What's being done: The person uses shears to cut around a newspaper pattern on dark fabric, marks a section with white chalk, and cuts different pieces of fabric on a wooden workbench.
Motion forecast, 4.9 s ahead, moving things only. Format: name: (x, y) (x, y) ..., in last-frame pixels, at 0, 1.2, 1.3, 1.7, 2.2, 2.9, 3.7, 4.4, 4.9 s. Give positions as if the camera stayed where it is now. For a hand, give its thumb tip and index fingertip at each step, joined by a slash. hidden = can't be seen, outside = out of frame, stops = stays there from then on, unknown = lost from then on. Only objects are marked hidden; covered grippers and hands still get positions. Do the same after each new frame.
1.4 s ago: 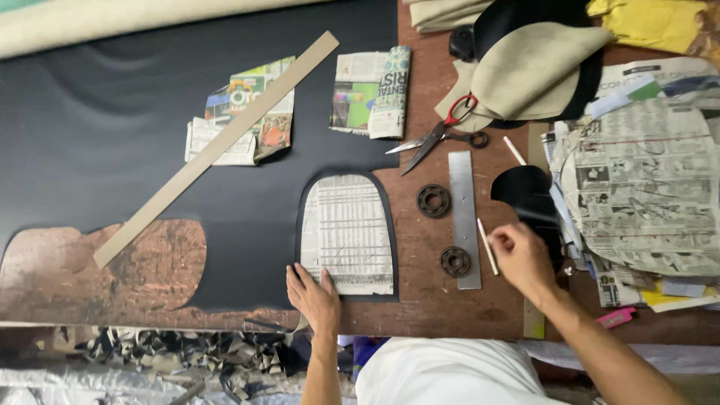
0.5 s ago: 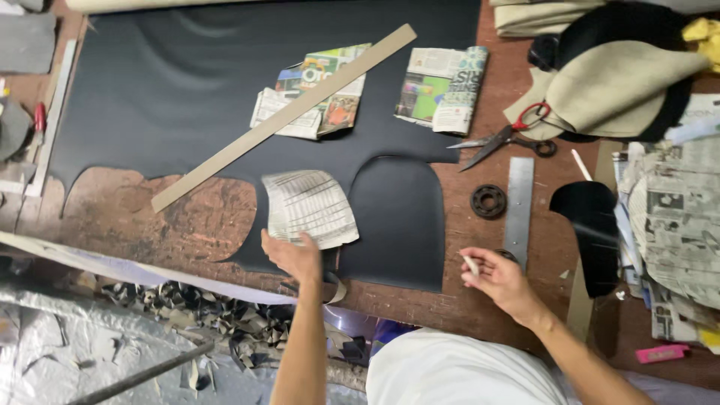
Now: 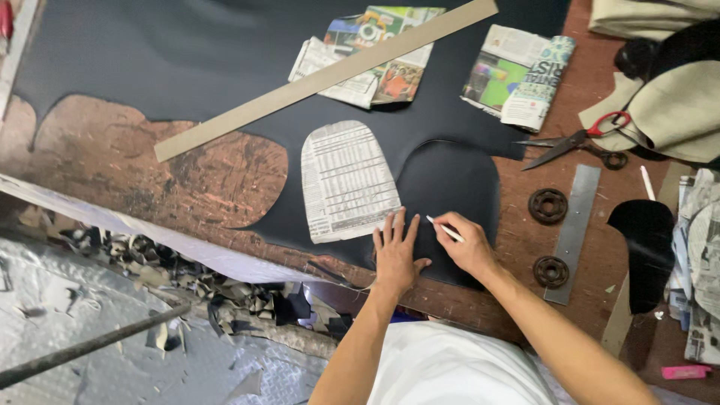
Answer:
arch-shaped newspaper pattern: (348, 182) (348, 182) (348, 182) (348, 182) (348, 182) (353, 190) outside outside outside
white chalk pencil: (446, 230) (460, 248) (455, 250) (458, 250) (463, 253) (593, 295) outside (633, 247) (587, 199)
arch-shaped black fabric piece with beige backing: (446, 205) (446, 205) (446, 205) (446, 205) (446, 205) (446, 205) (446, 205) (459, 212) (500, 224)
left hand: (429, 265)/(415, 217) (428, 275)/(414, 223) (427, 276)/(414, 224) (429, 276)/(414, 223) (432, 278)/(417, 225) (389, 239)/(380, 215) outside (507, 288)/(505, 270) (459, 214)/(477, 197)
right hand: (436, 227)/(437, 220) (451, 245)/(450, 236) (445, 248)/(444, 238) (447, 248)/(447, 237) (452, 253)/(452, 244) (581, 286)/(584, 276) outside (598, 269)/(603, 230) (541, 234)/(549, 221)

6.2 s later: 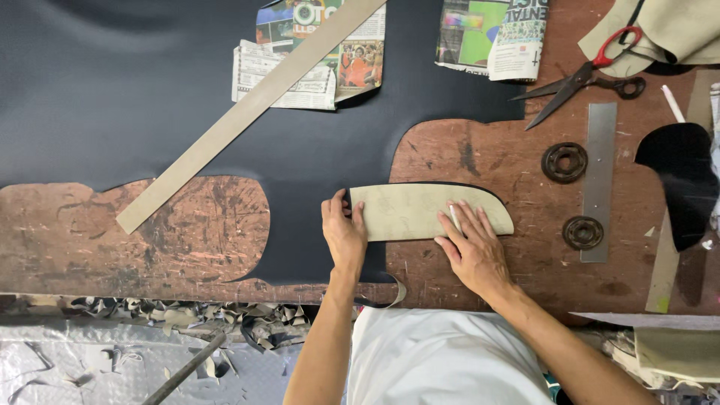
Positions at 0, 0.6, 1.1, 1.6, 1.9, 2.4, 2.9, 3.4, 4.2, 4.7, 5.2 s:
white chalk pencil: (457, 220) (453, 215) (532, 207) (614, 199) (665, 194) (672, 207) stops
arch-shaped black fabric piece with beige backing: (425, 211) (423, 210) (420, 213) (417, 215) (419, 207) (430, 203) (429, 196) (432, 197) (418, 218) (416, 218) (415, 213)
red-handled shears: (585, 74) (585, 74) (585, 74) (585, 74) (585, 74) (595, 67) (607, 82) (634, 100) (479, 290) (470, 294) (475, 287)
left hand: (359, 202)/(343, 189) (356, 203)/(346, 189) (479, 224)/(476, 201) (498, 221)/(475, 216) (509, 216)/(489, 203) (524, 213)/(511, 193) (520, 213)/(515, 194) (519, 213)/(511, 197) (501, 235)/(497, 219) (500, 237)/(493, 218) (501, 234)/(491, 215)
right hand: (438, 240)/(441, 213) (436, 237)/(438, 208) (440, 239)/(446, 214) (474, 283)/(459, 269) (641, 224)/(625, 206) (644, 74)/(615, 49) (646, 121)/(627, 76) (647, 141)/(646, 89) (448, 304)/(455, 305) (439, 304)/(443, 309) (441, 305)/(449, 308)

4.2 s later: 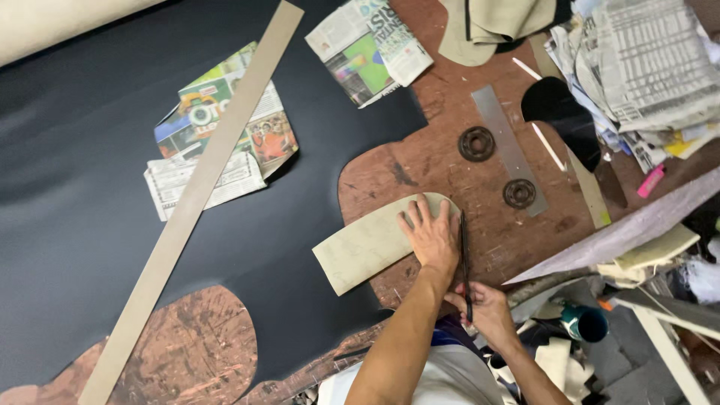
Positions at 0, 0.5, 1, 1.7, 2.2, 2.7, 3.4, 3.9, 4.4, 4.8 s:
arch-shaped black fabric piece with beige backing: (382, 240) (380, 240) (377, 237) (377, 235) (357, 186) (323, 279) (279, 262) (349, 206) (308, 242) (308, 240)
red-handled shears: (466, 270) (461, 278) (461, 270) (458, 267) (512, 202) (497, 182) (500, 186) (527, 139) (506, 127) (471, 71)
larger metal ball bearing: (476, 144) (476, 144) (476, 144) (476, 144) (476, 144) (476, 144) (476, 144) (476, 144) (476, 144) (470, 109)
smaller metal ball bearing: (519, 194) (519, 194) (519, 194) (519, 194) (519, 194) (519, 194) (519, 194) (519, 194) (509, 151) (481, 102)
left hand: (455, 216)/(444, 205) (455, 218)/(441, 206) (454, 215)/(438, 204) (454, 211)/(439, 200) (360, 213)/(356, 199) (258, 280)/(239, 272) (347, 272)/(306, 268) (374, 254)/(342, 236) (342, 289)/(302, 285) (356, 288)/(310, 289)
right hand: (449, 298)/(456, 295) (443, 302)/(448, 304) (445, 302)/(452, 301) (445, 297)/(454, 299) (501, 235)/(526, 223) (493, 220)/(515, 203) (499, 222)/(520, 210) (511, 174)/(539, 151) (499, 158)/(518, 136) (467, 110)/(483, 87)

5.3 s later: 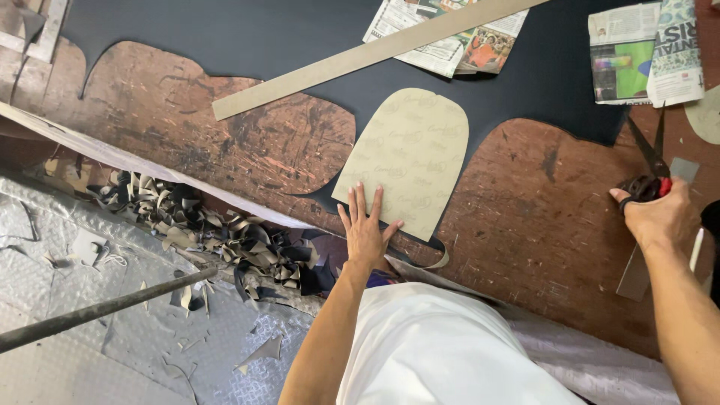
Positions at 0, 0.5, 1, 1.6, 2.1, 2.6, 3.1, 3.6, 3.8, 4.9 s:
red-handled shears: (658, 168) (656, 168) (657, 167) (637, 162) (411, 167) (400, 114) (382, 156) (419, 308) (397, 317) (376, 292)
larger metal ball bearing: (639, 191) (636, 191) (637, 190) (619, 189) (412, 183) (401, 129) stops
left hand: (402, 224)/(379, 187) (405, 227)/(378, 186) (405, 227)/(378, 186) (407, 226)/(379, 185) (404, 225)/(361, 181) (401, 226)/(360, 181) (398, 222)/(356, 179) (400, 229)/(407, 211) (400, 227)/(411, 211) (388, 235)/(405, 226)
right hand: (616, 196)/(664, 188) (613, 195)/(663, 190) (614, 193)/(667, 188) (600, 192)/(645, 184) (405, 199)/(425, 162) (396, 147)/(413, 109) (377, 183)/(393, 148) (409, 341)/(417, 330) (386, 352)/(384, 339) (345, 307)/(358, 306)

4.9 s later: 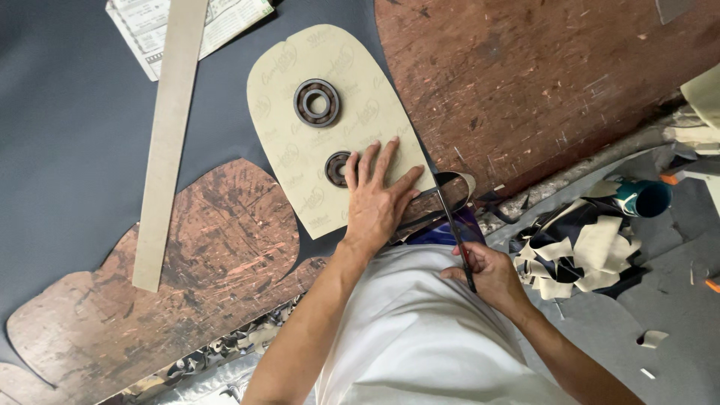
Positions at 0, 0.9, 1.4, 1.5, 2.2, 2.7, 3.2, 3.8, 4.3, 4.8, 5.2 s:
red-handled shears: (453, 231) (451, 220) (449, 212) (451, 211) (444, 193) (444, 184) (442, 179) (438, 171) (437, 157) (435, 142) (433, 124)
left hand: (416, 193)/(420, 168) (417, 198)/(412, 157) (414, 195)/(404, 152) (413, 194)/(405, 152) (410, 189)/(402, 147) (380, 153)/(358, 73) (375, 156)/(355, 69) (374, 157)/(355, 69) (374, 155)/(356, 67) (377, 154)/(360, 65) (377, 147)/(349, 53)
right hand: (445, 274)/(452, 257) (439, 261)/(450, 254) (437, 253)/(450, 244) (437, 251)/(450, 242) (432, 236)/(443, 224) (432, 224)/(442, 212) (430, 218)/(438, 206) (425, 209)/(434, 198) (424, 195)/(433, 182) (422, 180)/(432, 170) (424, 165)/(432, 151)

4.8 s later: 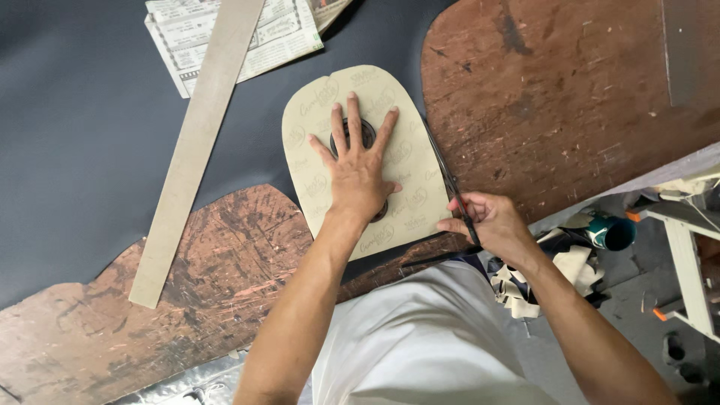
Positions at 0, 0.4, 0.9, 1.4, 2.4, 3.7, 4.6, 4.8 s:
red-handled shears: (454, 191) (454, 174) (454, 152) (454, 130) (467, 82) (465, 44) (447, 31) (444, 24)
left hand: (398, 194)/(397, 111) (399, 188)/(389, 100) (415, 150)/(383, 80) (412, 141)/(379, 72) (414, 133)/(381, 61) (414, 122)/(361, 58) (406, 105)/(344, 64) (407, 102)/(343, 62)
right hand: (440, 225)/(449, 216) (443, 211)/(450, 198) (449, 193)/(455, 178) (459, 173)/(459, 159) (491, 122)/(483, 105) (496, 81)/(489, 65) (492, 54)/(480, 36) (486, 52)/(475, 33)

